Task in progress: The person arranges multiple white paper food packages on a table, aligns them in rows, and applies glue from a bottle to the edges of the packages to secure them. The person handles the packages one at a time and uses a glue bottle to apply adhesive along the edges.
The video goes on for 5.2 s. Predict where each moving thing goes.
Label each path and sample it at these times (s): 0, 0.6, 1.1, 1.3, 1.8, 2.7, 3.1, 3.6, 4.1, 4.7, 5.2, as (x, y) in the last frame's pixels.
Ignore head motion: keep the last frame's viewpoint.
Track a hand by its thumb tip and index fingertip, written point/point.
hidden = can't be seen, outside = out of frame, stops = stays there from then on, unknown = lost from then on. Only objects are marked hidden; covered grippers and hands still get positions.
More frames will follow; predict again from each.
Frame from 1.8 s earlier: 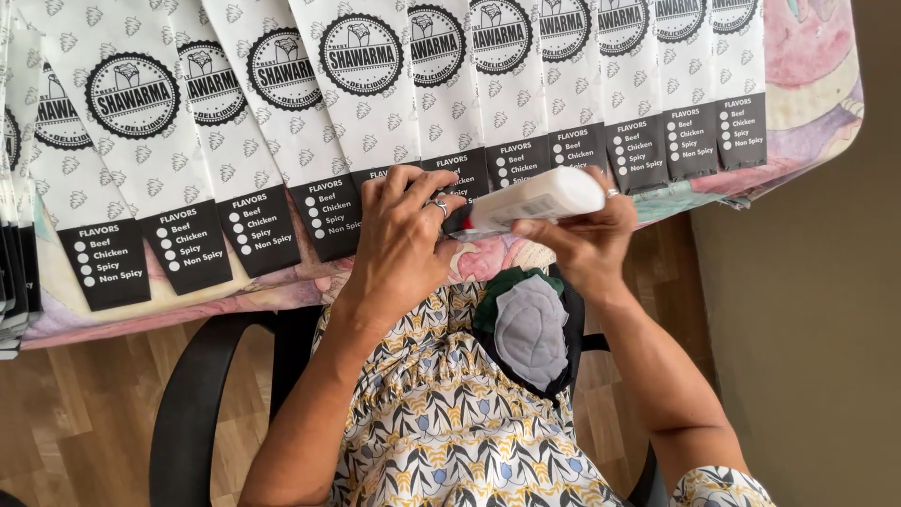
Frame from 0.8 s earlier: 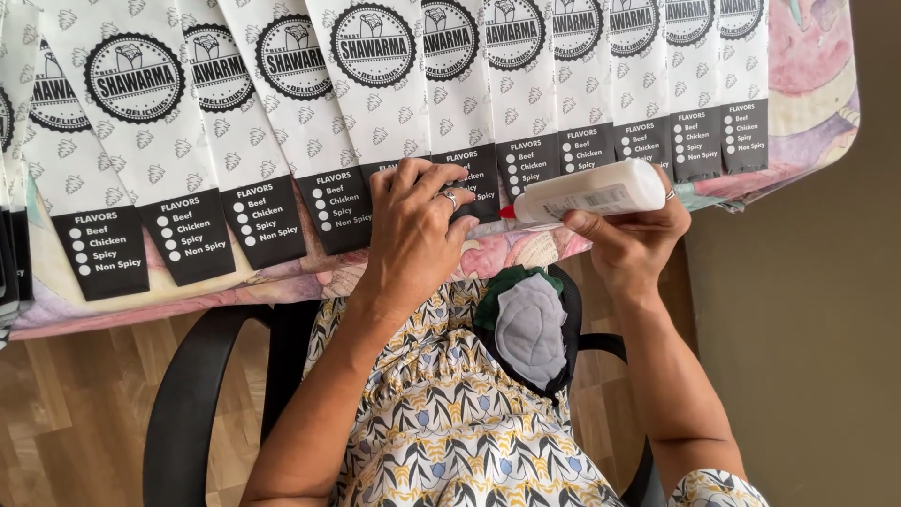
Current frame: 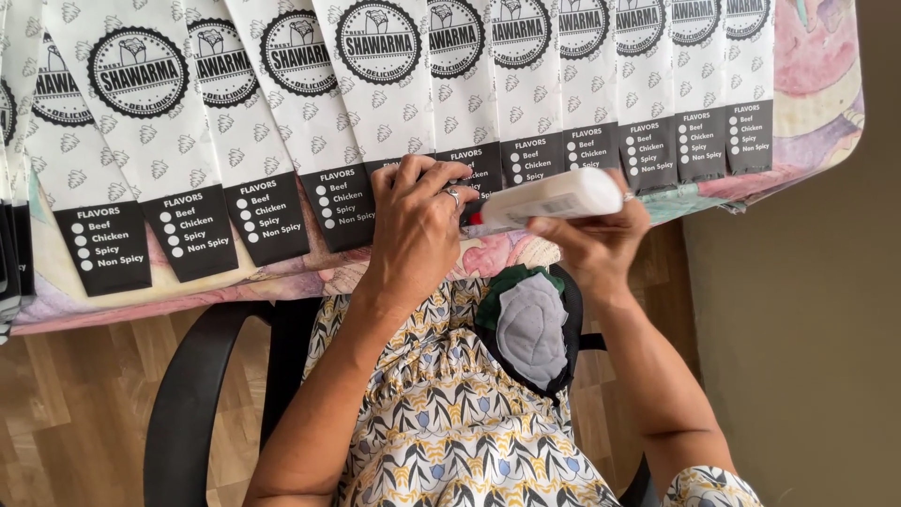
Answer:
white glue bottle with red tip: (550, 201) (608, 192) (538, 187) (509, 195) (510, 200) (512, 201) (525, 199) (509, 202) (505, 186) (393, 214) (396, 217)
left hand: (457, 204)/(470, 205) (469, 202)/(475, 202) (416, 220)/(414, 211) (418, 240)/(416, 211) (403, 250)/(412, 212) (413, 228)/(416, 212) (391, 223)/(412, 213) (391, 220)/(414, 210) (331, 226)/(337, 224) (341, 269)/(334, 244) (344, 269)/(335, 240)
right hand: (533, 219)/(561, 189) (594, 212)/(625, 185) (525, 209)/(554, 173) (496, 224)/(521, 188) (494, 226)/(516, 190) (502, 228)/(527, 196) (511, 223)/(537, 189) (493, 225)/(516, 194) (488, 214)/(509, 179) (388, 244)/(405, 206) (385, 247)/(404, 208)

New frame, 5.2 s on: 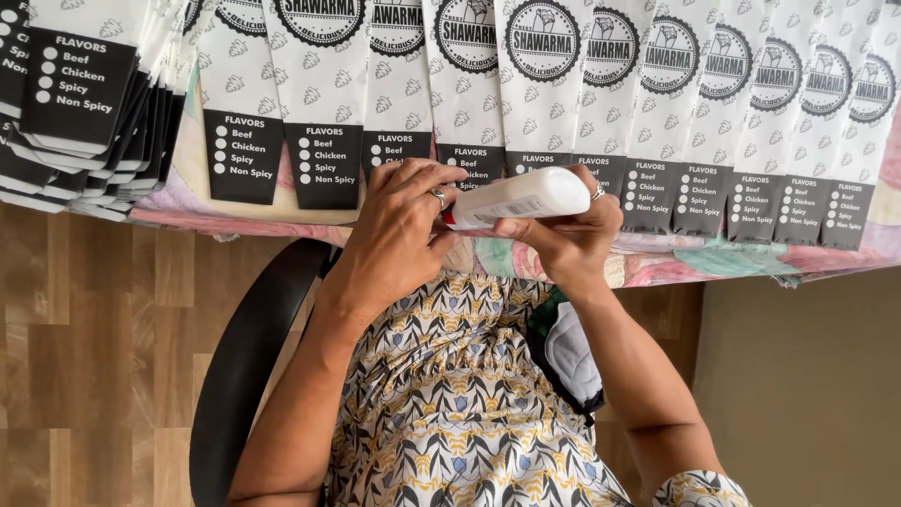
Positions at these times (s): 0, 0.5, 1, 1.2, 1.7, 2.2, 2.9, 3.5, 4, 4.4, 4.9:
white glue bottle with red tip: (518, 200) (563, 205) (579, 205) (533, 201) (554, 201) (606, 198) (472, 184) (465, 184) (505, 182) (454, 189) (439, 184)
left hand: (450, 236)/(453, 207) (459, 219)/(459, 207) (440, 202)/(458, 206) (441, 203)/(459, 207) (438, 202)/(458, 206) (436, 193)/(455, 201) (379, 227)/(382, 199) (375, 232)/(379, 200) (382, 210)/(382, 195) (364, 205)/(383, 199) (356, 202)/(377, 204)
right hand: (499, 226)/(529, 193) (553, 231)/(588, 202) (564, 226)/(599, 196) (518, 223)/(551, 190) (535, 220)/(569, 189) (589, 218)/(624, 187) (461, 211)/(488, 172) (447, 209)/(471, 169) (489, 208)/(527, 170) (441, 212)/(465, 175) (431, 210)/(454, 171)

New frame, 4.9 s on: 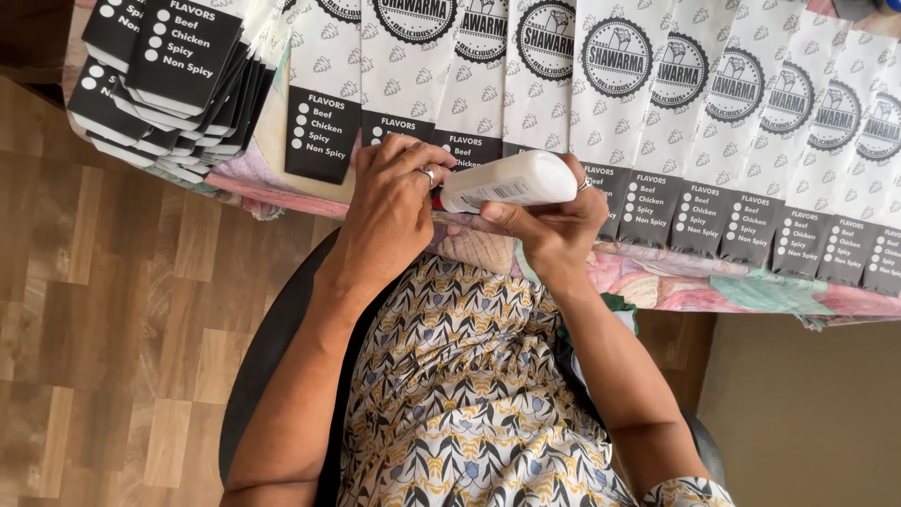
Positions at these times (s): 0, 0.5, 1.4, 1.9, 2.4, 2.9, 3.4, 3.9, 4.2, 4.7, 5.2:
white glue bottle with red tip: (507, 183) (561, 179) (485, 174) (476, 161) (447, 163) (425, 153) (446, 161) (464, 161) (451, 161) (431, 160) (489, 154)
left hand: (423, 191)/(443, 196) (400, 169)/(413, 167) (363, 212)/(377, 175) (371, 197)/(377, 172) (360, 183)/(381, 172) (348, 173)/(370, 183) (351, 170)/(379, 168) (345, 163)/(377, 156) (346, 165)/(377, 154) (350, 154)/(375, 145) (337, 136)/(353, 118)
right hand: (495, 207)/(524, 172) (536, 199)/(573, 167) (484, 196)/(504, 161) (463, 185)/(487, 146) (431, 194)/(457, 152) (413, 185)/(440, 141) (436, 191)/(460, 149) (449, 186)/(478, 149) (436, 189)/(463, 145) (412, 187)/(437, 144) (470, 179)/(492, 150)

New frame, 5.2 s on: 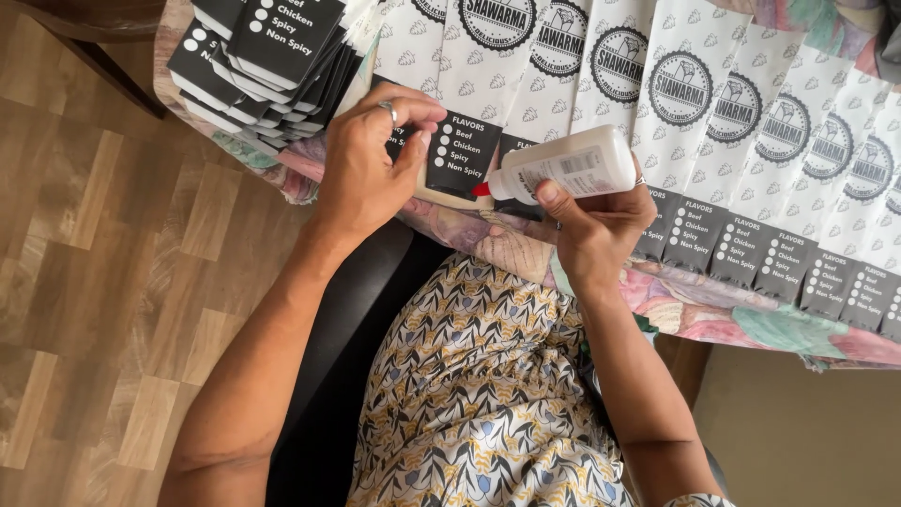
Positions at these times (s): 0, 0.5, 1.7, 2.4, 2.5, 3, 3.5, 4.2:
white glue bottle with red tip: (560, 168) (508, 151) (427, 110) (469, 127) (473, 127) (445, 120) (419, 109) (416, 103)
left hand: (418, 132)/(440, 116) (382, 156)/(381, 120) (351, 179)/(343, 91) (362, 174)/(343, 92) (367, 168)/(343, 89) (358, 155)/(346, 96) (348, 156)/(347, 94) (345, 151)/(350, 100)
right hand: (541, 189)/(561, 164) (488, 177)/(513, 157) (406, 143)/(426, 96) (451, 159)/(473, 131) (454, 156)/(481, 138) (421, 149)/(454, 124) (394, 137)/(423, 108) (389, 133)/(415, 110)

